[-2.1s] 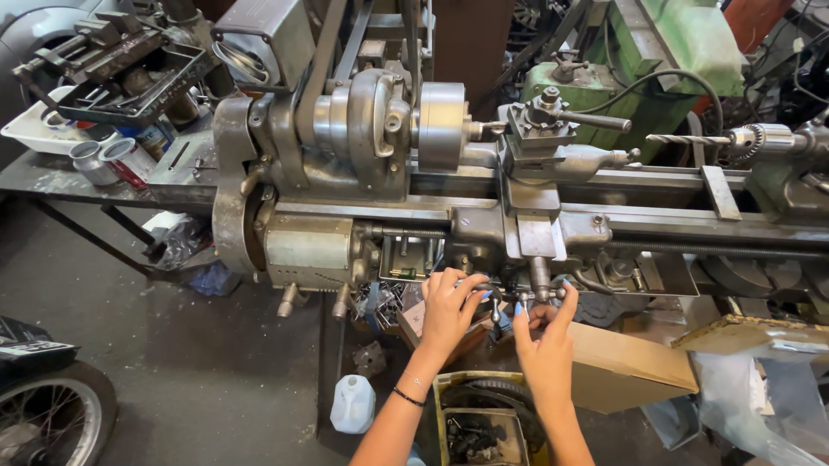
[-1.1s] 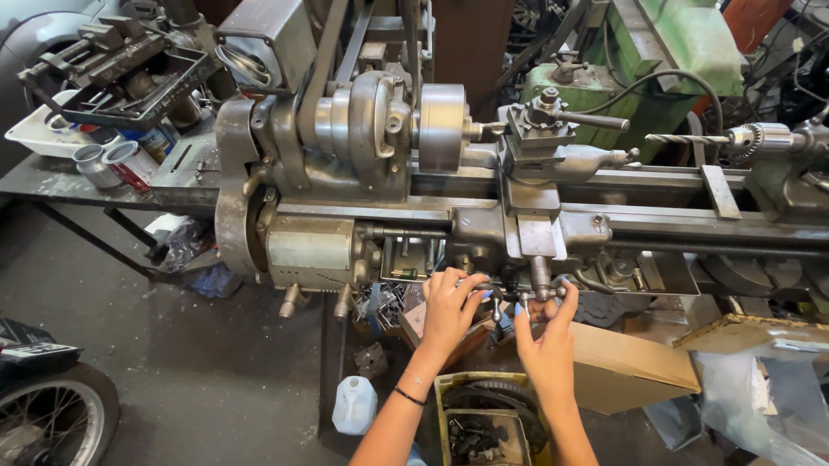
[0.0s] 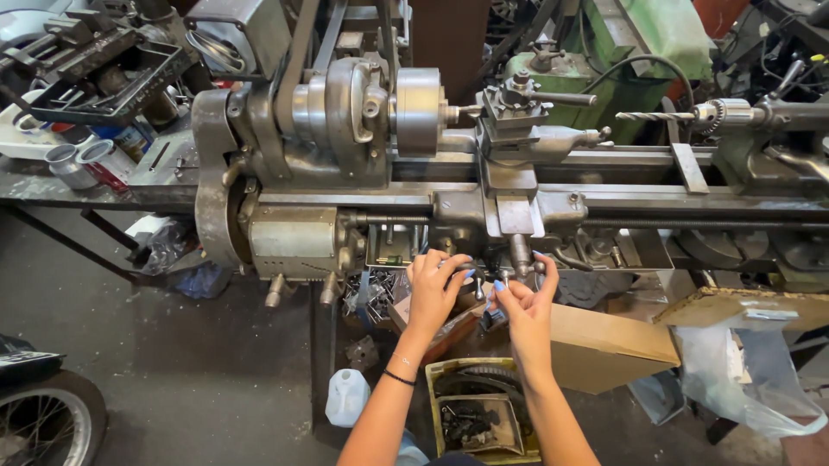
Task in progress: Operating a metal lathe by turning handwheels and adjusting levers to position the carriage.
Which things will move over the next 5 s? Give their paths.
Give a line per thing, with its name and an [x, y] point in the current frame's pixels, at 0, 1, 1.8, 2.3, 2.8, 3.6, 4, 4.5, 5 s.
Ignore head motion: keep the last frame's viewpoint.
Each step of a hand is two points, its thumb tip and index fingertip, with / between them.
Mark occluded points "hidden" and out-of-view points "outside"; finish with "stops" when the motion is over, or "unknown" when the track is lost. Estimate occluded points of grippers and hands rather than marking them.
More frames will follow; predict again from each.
left hand: [468, 273]/[469, 262] [470, 274]/[470, 263] [471, 274]/[470, 264] [470, 275]/[470, 264] [472, 275]/[471, 265] [445, 271]/[445, 254] [416, 280]/[417, 262] [411, 273]/[427, 274] [419, 270]/[430, 273]
right hand: [500, 285]/[540, 255] [502, 286]/[538, 259] [503, 288]/[537, 259] [503, 290]/[538, 259] [503, 290]/[537, 260] [476, 293]/[485, 286] [459, 293]/[482, 263] [469, 282]/[482, 269] [470, 283]/[483, 269]

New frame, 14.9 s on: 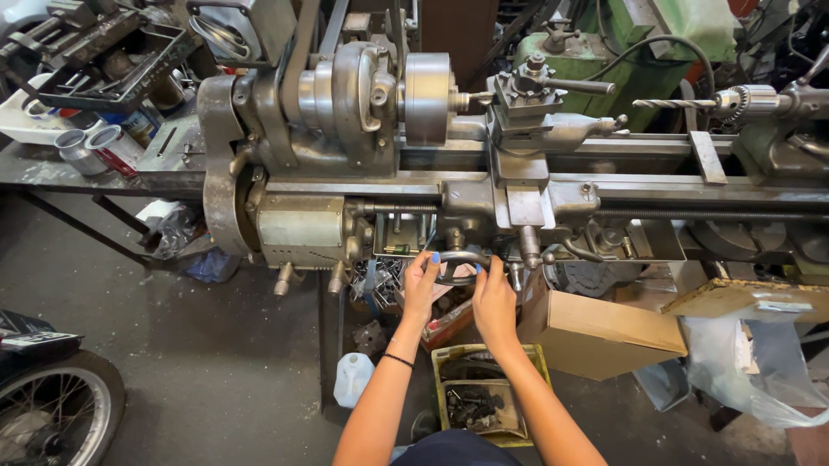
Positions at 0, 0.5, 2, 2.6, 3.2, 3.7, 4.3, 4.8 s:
right hand: [482, 272]/[489, 258] [481, 271]/[489, 258] [487, 305]/[533, 270] [516, 280]/[556, 251] stops

